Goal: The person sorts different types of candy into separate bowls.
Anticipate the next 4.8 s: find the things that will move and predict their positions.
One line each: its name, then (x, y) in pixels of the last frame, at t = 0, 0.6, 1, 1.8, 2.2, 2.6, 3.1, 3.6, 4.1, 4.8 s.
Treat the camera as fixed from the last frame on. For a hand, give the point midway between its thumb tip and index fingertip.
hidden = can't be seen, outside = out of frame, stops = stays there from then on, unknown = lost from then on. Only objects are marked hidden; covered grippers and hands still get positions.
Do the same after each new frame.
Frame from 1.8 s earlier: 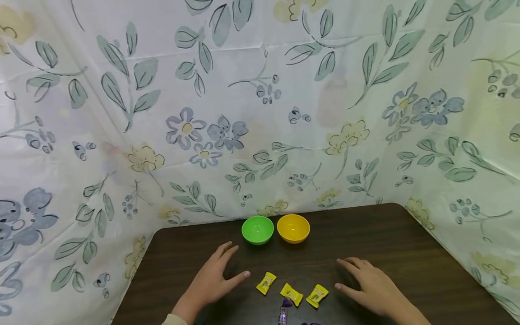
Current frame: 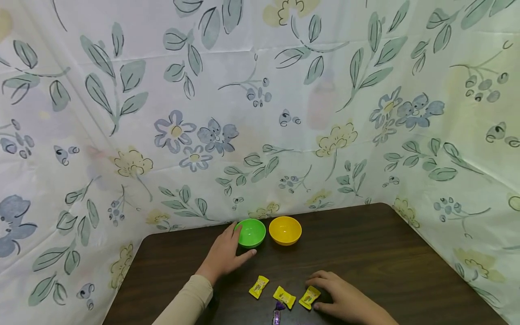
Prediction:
yellow wrapped candy: (310, 297) (310, 297) (310, 298) (311, 300) (310, 299) (309, 291) (304, 285) (299, 276) (291, 264) (276, 240)
right hand: (308, 299) (308, 303) (305, 304) (307, 306) (306, 305) (304, 297) (301, 289) (295, 281) (288, 268) (272, 244)

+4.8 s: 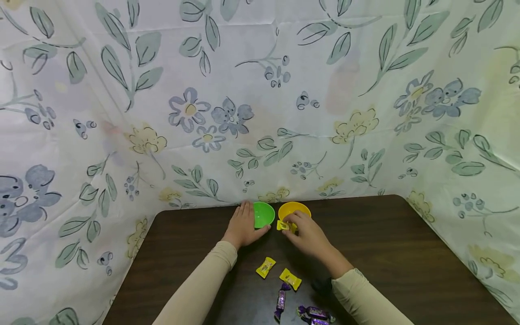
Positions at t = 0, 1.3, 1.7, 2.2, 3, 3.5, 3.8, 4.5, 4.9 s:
yellow wrapped candy: (286, 226) (264, 215) (260, 223) stops
right hand: (282, 230) (263, 217) (264, 218) (274, 248) (291, 273) (290, 276) (290, 278) (290, 290) (289, 289)

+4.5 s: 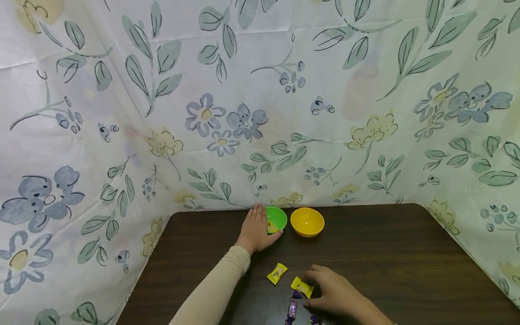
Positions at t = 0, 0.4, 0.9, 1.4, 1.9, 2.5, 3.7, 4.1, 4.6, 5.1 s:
yellow wrapped candy: (302, 287) (302, 287) (302, 286) (300, 273) (297, 260) (293, 245) (284, 219) (280, 218) (275, 227) (275, 227)
right hand: (302, 298) (301, 297) (300, 293) (299, 279) (296, 264) (293, 250) (283, 222) (280, 221) (279, 224) (282, 237)

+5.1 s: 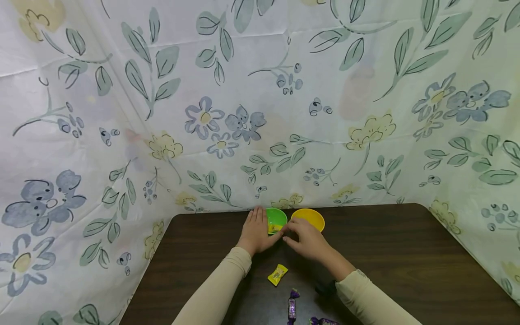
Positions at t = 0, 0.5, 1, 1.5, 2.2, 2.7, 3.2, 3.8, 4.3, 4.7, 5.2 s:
yellow wrapped candy: (278, 274) (278, 274) (278, 275) (276, 277) (276, 283) (280, 276) (282, 260) (283, 237) (277, 225) stops
right hand: (282, 238) (282, 264) (278, 276) (275, 280) (275, 285) (279, 280) (282, 264) (283, 241) (279, 229) (277, 223) (287, 223)

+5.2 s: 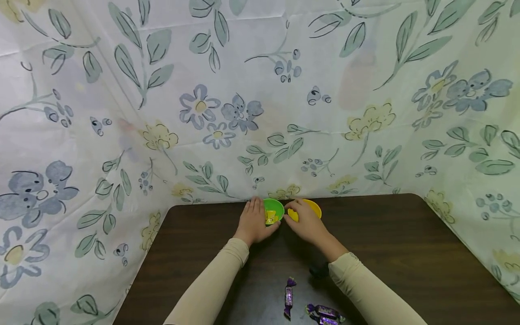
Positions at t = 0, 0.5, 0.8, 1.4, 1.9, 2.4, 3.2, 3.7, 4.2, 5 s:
left hand: (270, 211) (270, 211) (271, 211) (270, 210) (274, 209) (292, 209) unknown
right hand: (284, 214) (307, 219) (313, 222) (326, 239) (344, 278) (349, 297) outside outside outside outside

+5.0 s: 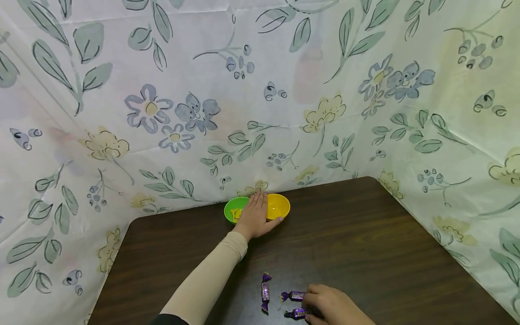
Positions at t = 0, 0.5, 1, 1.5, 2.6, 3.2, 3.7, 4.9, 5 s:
purple wrapped candy: (301, 313) (301, 302) (306, 276) (310, 252) (302, 220) (289, 210) (284, 207) (273, 213) (273, 213)
right hand: (304, 318) (303, 308) (308, 281) (312, 257) (303, 226) (291, 214) (286, 211) (293, 237) (293, 242)

